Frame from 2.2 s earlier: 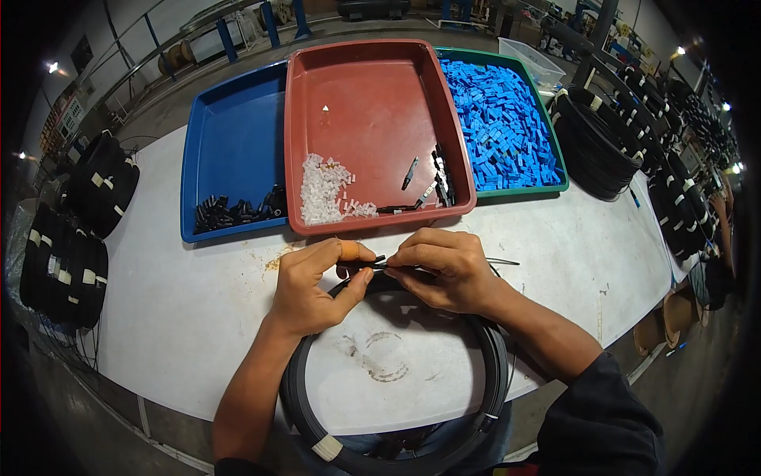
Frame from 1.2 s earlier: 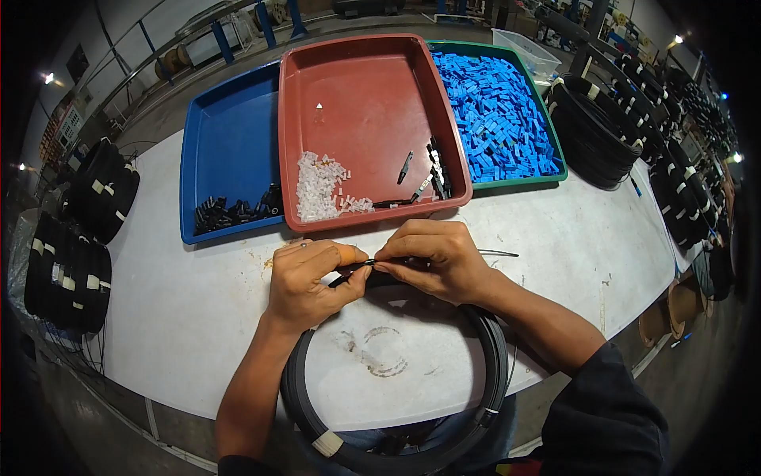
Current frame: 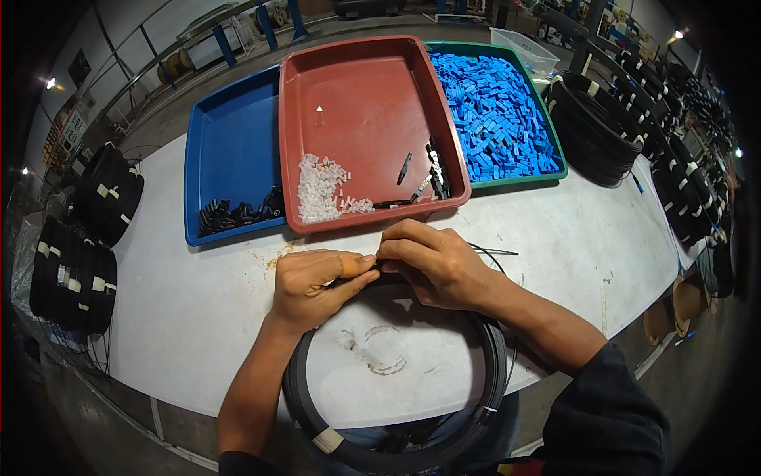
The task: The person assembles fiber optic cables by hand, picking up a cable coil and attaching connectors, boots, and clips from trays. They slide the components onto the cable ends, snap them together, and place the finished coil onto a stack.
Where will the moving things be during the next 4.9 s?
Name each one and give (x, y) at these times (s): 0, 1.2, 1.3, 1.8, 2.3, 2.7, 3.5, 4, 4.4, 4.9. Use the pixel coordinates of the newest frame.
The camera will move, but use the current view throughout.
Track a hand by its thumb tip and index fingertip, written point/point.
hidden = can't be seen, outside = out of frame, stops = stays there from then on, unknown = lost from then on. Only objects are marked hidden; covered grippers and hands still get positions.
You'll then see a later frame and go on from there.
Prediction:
left hand: (372, 272)/(367, 260) (371, 272)/(369, 261) (367, 269)/(365, 259) (370, 270)/(369, 261) (369, 270)/(368, 258) (370, 271)/(369, 261) (370, 274)/(369, 263) (363, 265)/(354, 243) (360, 263)/(352, 239) (366, 272)/(365, 255)
right hand: (390, 273)/(383, 256) (391, 265)/(391, 251) (387, 261)/(391, 246) (391, 264)/(391, 247) (392, 261)/(389, 244) (392, 261)/(389, 244) (389, 266)/(388, 245) (405, 263)/(385, 250) (406, 278)/(369, 252) (398, 276)/(376, 256)

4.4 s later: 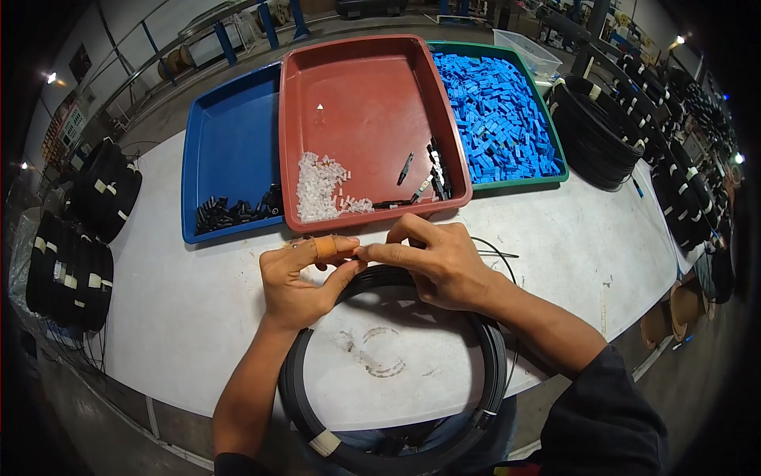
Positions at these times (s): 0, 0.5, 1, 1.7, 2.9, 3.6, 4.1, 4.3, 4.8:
black cable coil: (392, 371) (392, 373) (392, 371) (384, 346) (393, 367) stops
black fiber connector: (360, 256) (371, 264) (371, 268) (372, 259) (380, 240) (378, 240) (379, 246) stops
small clear plastic cap: hidden hidden hidden hidden (351, 196) (367, 242) (369, 247) stops
left hand: (359, 264)/(352, 239) (366, 272)/(365, 256) (322, 211)/(321, 196) (314, 198)/(324, 197) (355, 205)/(350, 195) (362, 253)/(361, 239) (365, 253)/(365, 235) (368, 256)/(369, 241) (371, 266)/(360, 243)
right hand: (406, 279)/(369, 253) (398, 277)/(376, 257) (396, 273)/(383, 264) (397, 270)/(383, 258) (404, 249)/(398, 237) (401, 249)/(395, 240) (405, 255)/(396, 246) (406, 255)/(395, 246) (395, 245)/(402, 231)

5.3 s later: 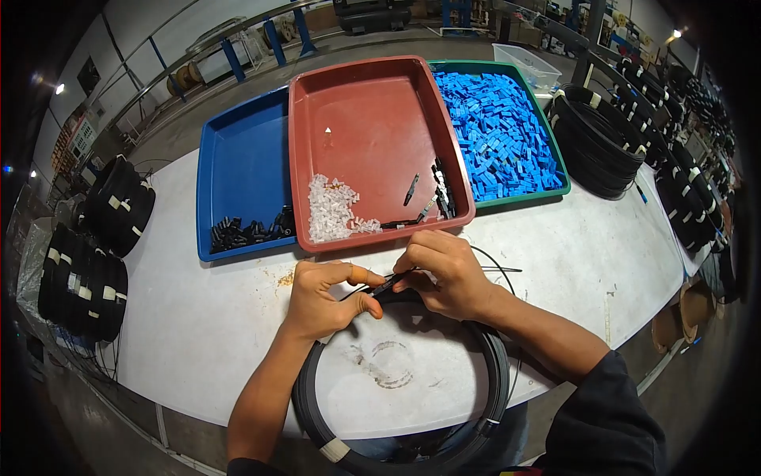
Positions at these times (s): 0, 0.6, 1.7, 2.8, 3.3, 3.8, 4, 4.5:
black cable coil: (400, 382) (406, 383) (424, 378) (435, 335) (434, 336) (434, 329) (434, 326) (422, 355)
left hand: (380, 301)/(377, 280) (383, 301)/(377, 286) (358, 279)/(351, 261) (499, 125)/(513, 117) (483, 137)/(500, 132) (499, 165)/(509, 159) (498, 173)/(509, 167) (484, 154)/(499, 148)

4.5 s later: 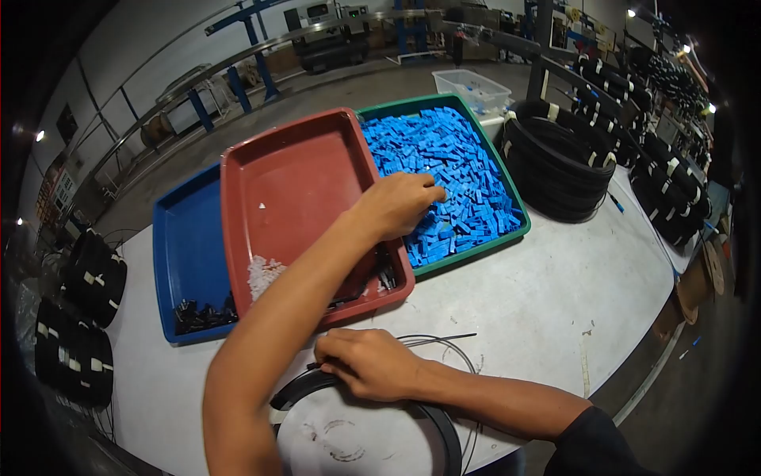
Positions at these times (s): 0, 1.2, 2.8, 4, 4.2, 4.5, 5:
black cable coil: (363, 438) (338, 462) (342, 462) stops
black fiber connector: (314, 365) (310, 361) (318, 370) (322, 337) (322, 338) (313, 347) (314, 351)
small clear plastic cap: hidden (299, 361) hidden (308, 339) (307, 339) (303, 349) hidden
blue connector housing: hidden (275, 358) (295, 374) (281, 352) (283, 348) (289, 355) (293, 357)
left hand: (422, 210)/(439, 201) (290, 362)/(280, 348) (313, 374)/(280, 343) (292, 361)/(250, 339) (285, 357)/(252, 336) (283, 358)/(256, 333) (291, 360)/(267, 336)
right hand: (330, 367)/(330, 360) (328, 364)/(317, 362) (330, 380)/(323, 371) (343, 346)/(329, 334) (343, 347)/(329, 335) (342, 355)/(323, 344) (342, 357)/(320, 346)

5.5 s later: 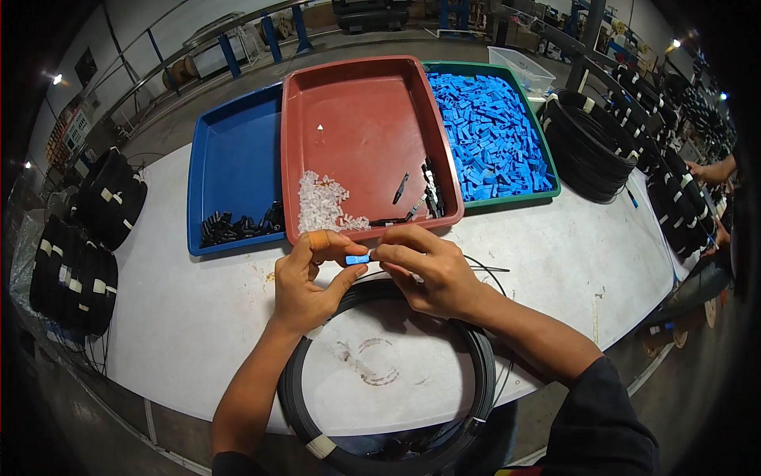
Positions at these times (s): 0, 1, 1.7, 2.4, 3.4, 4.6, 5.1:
black fiber connector: (372, 257) (373, 266) stops
blue connector housing: (357, 259) (351, 271) (361, 279) (357, 274) hidden hidden hidden
left hand: (363, 272)/(344, 242) (361, 278)/(339, 245) (373, 284)/(361, 248) (369, 280)/(355, 250) (374, 284)/(372, 278) (373, 281)/(372, 274) (370, 280)/(368, 268)
right hand: (394, 272)/(377, 252) (404, 267)/(392, 263) (403, 272)/(399, 271) (407, 273)/(395, 268) (398, 279)/(385, 266) stops

